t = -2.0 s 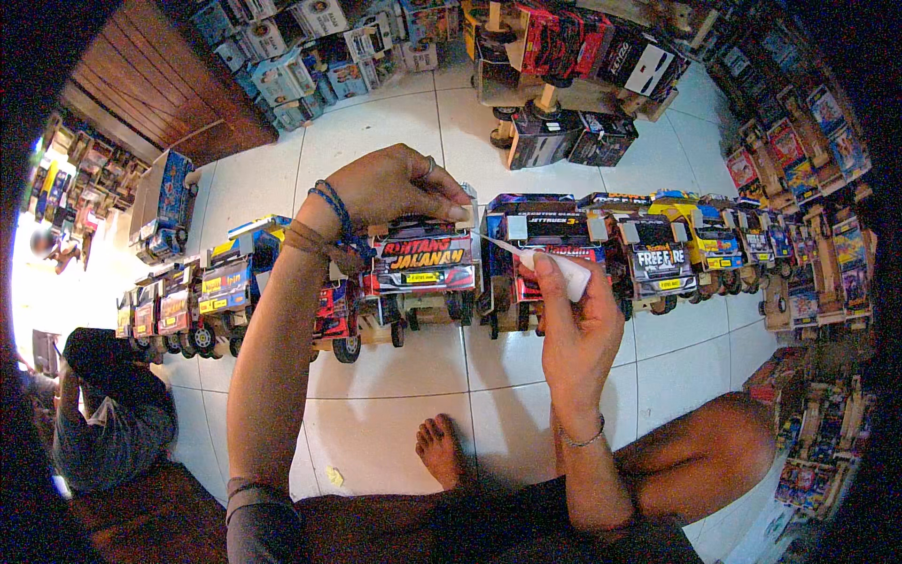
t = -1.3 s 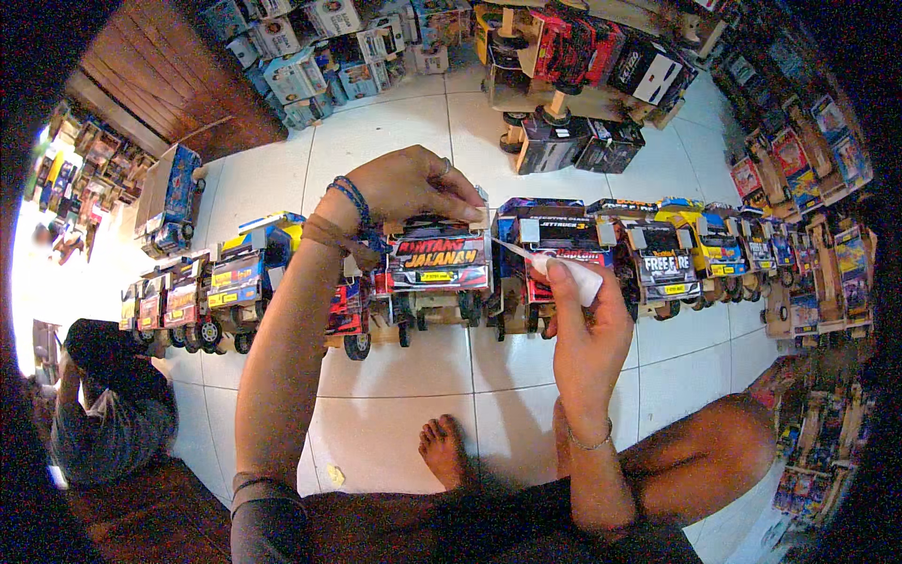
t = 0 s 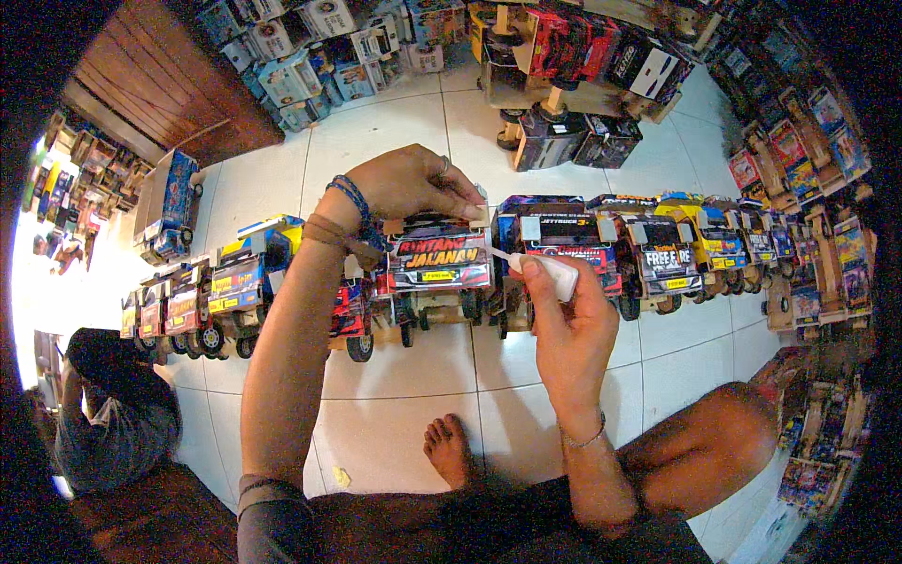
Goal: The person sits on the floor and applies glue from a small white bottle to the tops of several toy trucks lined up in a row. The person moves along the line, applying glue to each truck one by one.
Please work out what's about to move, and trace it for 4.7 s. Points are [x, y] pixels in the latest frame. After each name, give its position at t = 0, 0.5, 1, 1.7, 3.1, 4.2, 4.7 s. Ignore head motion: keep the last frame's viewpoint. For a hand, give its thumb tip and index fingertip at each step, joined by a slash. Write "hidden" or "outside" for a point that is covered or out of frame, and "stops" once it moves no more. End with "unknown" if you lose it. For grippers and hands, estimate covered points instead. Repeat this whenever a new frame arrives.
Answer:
small white glue bottle: [551, 275] [564, 274] [615, 281] [594, 257] [508, 303] [488, 293] [490, 292]
left hand: [473, 218]/[472, 205] [469, 217]/[467, 207] [417, 189]/[411, 182] [372, 223]/[372, 227] [416, 306]/[405, 208] [408, 305]/[403, 203] [409, 304]/[405, 205]
right hand: [530, 267]/[536, 268] [544, 263]/[549, 263] [606, 269]/[600, 261] [579, 246]/[579, 246] [490, 291]/[502, 282] [473, 280]/[479, 281] [466, 280]/[480, 278]

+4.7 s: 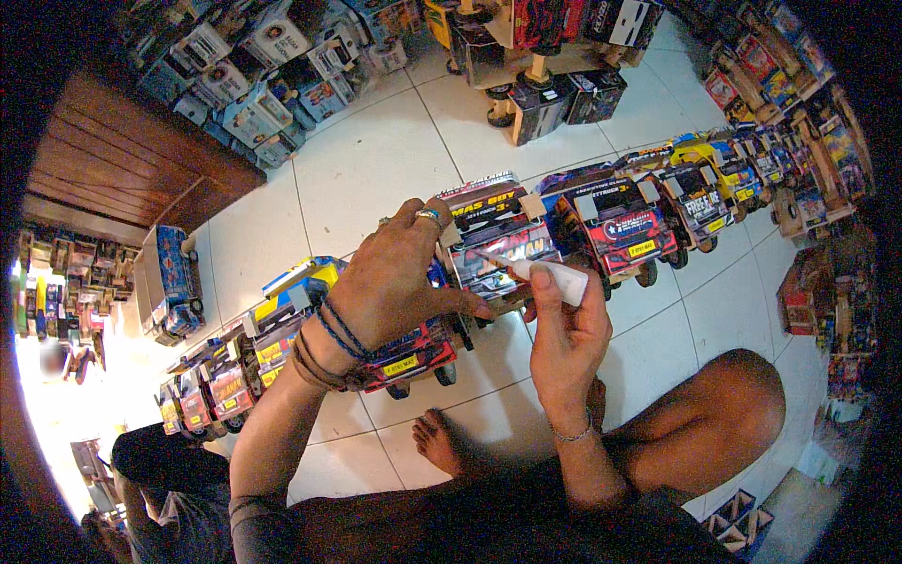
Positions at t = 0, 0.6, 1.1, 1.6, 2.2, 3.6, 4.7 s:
small white glue bottle: [560, 281] [567, 284] [564, 284] [579, 281] [596, 279] [546, 317] [540, 313]
left hand: [482, 315]/[442, 214] [485, 315]/[444, 219] [484, 315]/[443, 219] [486, 316]/[442, 224] [486, 314]/[439, 220] [442, 384]/[412, 266] [435, 381]/[418, 268]
right hand: [536, 275]/[544, 269] [552, 276]/[554, 273] [548, 278]/[549, 275] [561, 274]/[562, 270] [579, 271]/[579, 267] [526, 304]/[534, 306] [519, 301]/[526, 302]

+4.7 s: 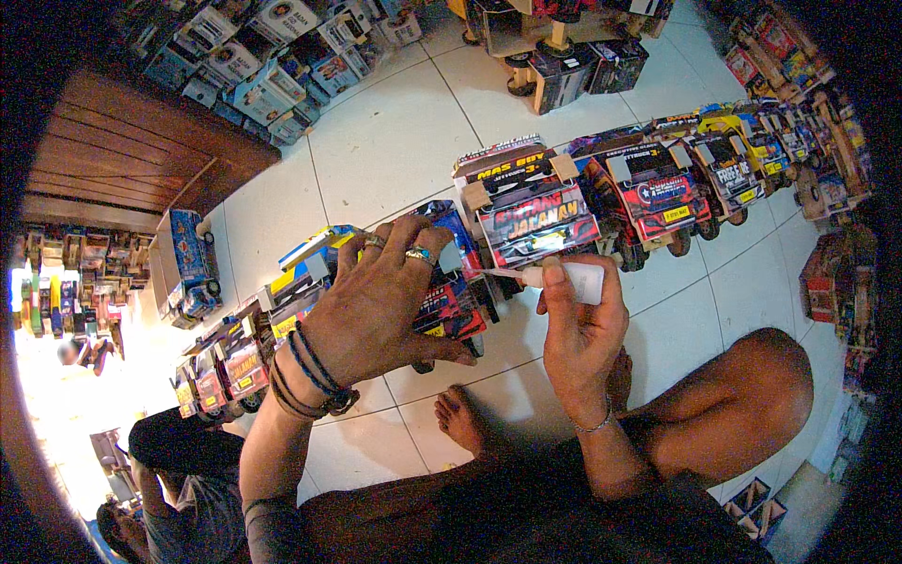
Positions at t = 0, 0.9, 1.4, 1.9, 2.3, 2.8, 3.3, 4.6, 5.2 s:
small white glue bottle: [572, 281] [564, 292] [555, 296] [586, 288] [605, 293] [592, 293] [599, 293] [574, 305] [516, 340]
left hand: [461, 353]/[442, 233] [464, 356]/[441, 226] [465, 354]/[442, 229] [461, 354]/[444, 231] [348, 297]/[332, 250] [353, 349]/[334, 314] [361, 327]/[365, 290] [362, 318]/[364, 294] [360, 307]/[372, 289]
right hand: [551, 267]/[558, 270] [536, 279]/[550, 275] [523, 283]/[541, 277] [554, 275]/[568, 266] [581, 278]/[587, 276] [577, 273]/[572, 267] [577, 278]/[601, 252] [539, 295]/[562, 279] [481, 340]/[505, 311]

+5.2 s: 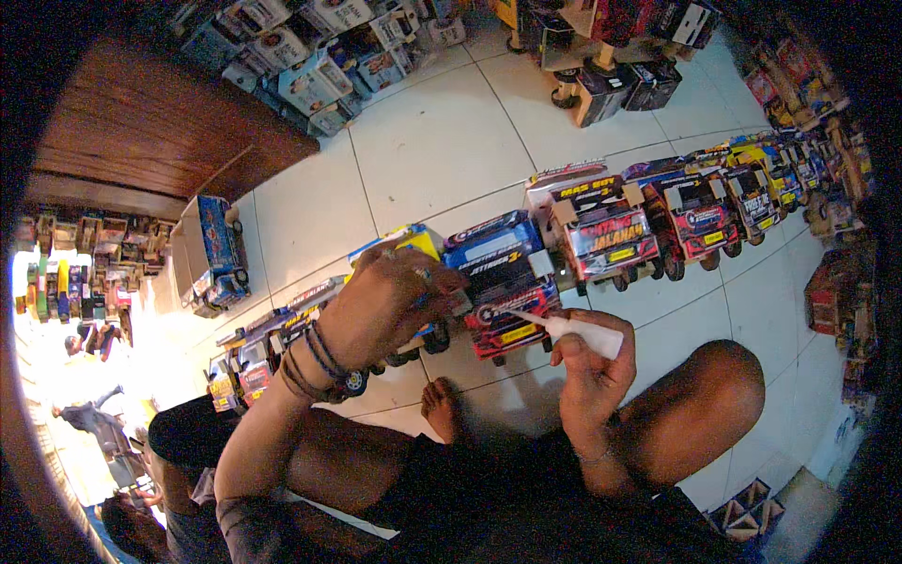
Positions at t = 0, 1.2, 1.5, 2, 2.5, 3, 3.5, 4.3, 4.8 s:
small white glue bottle: [589, 336] [556, 345] [556, 343] [555, 340] [559, 341] [560, 345] [560, 344] [569, 341] [581, 340]
left hand: [447, 304]/[456, 287] [444, 293]/[449, 282] [444, 291]/[447, 279] [442, 286]/[445, 277] [446, 287]/[448, 277] stops
right hand: [562, 335]/[579, 311] [528, 340]/[541, 327] [529, 339]/[540, 326] [533, 335]/[542, 322] [537, 335]/[546, 324] [536, 339]/[549, 326] [537, 337]/[548, 326] [544, 335]/[557, 324] [558, 334]/[571, 321]

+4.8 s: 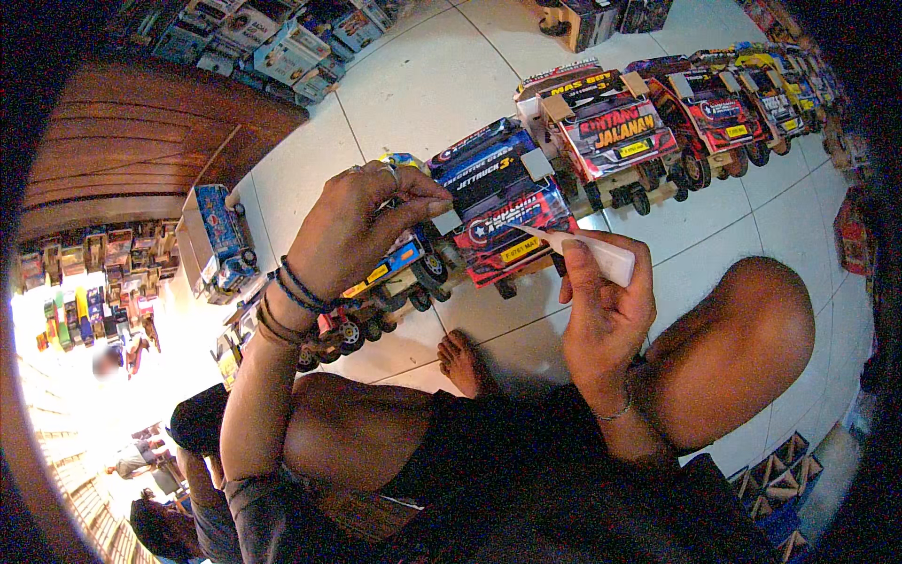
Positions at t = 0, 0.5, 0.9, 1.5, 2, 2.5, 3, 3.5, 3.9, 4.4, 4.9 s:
small white glue bottle: [600, 257] [561, 279] [519, 251] [509, 244] [507, 240] [508, 235] [506, 233] [485, 249] [486, 245] [494, 241] [503, 238]
left hand: [435, 203]/[438, 196] [417, 201]/[423, 183] [377, 188]/[379, 175] [395, 182]/[401, 168] stops
right hand: [570, 250]/[585, 235] [530, 279]/[548, 249] [486, 252]/[502, 233] [480, 244]/[498, 224] [481, 237]/[496, 224] [479, 237]/[496, 222] [478, 232]/[492, 218] [459, 254]/[474, 234] [460, 251]/[475, 232] [466, 244]/[478, 227] [479, 235]/[489, 222]

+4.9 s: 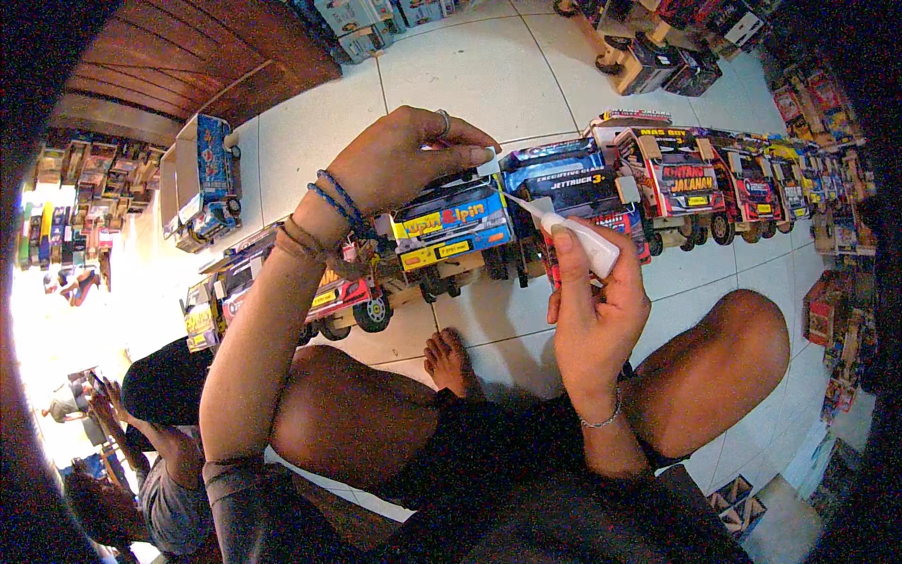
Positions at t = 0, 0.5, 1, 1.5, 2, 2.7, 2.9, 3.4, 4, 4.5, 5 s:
small white glue bottle: [586, 245] [540, 264] [509, 256] [505, 251] [504, 246] [502, 242] [502, 242] [518, 244] [507, 246] [512, 244] [534, 240]
left hand: [482, 158]/[483, 152] [413, 146]/[412, 140] [395, 179]/[396, 179] [394, 179]/[393, 181] [387, 179]/[384, 181] [386, 182]/[389, 179] [387, 181]/[390, 178] [382, 185]/[385, 179] [381, 181]/[381, 178] [386, 181]/[387, 179] [389, 182]/[392, 180]
right hand: [568, 237]/[573, 227] [512, 261]/[530, 239] [481, 255]/[496, 235] [476, 248]/[487, 233] [470, 243]/[484, 231] [470, 239]/[482, 229] [469, 239]/[481, 229] [481, 241]/[497, 228] [478, 243]/[489, 232] [484, 241]/[494, 227] [507, 232]/[515, 220]

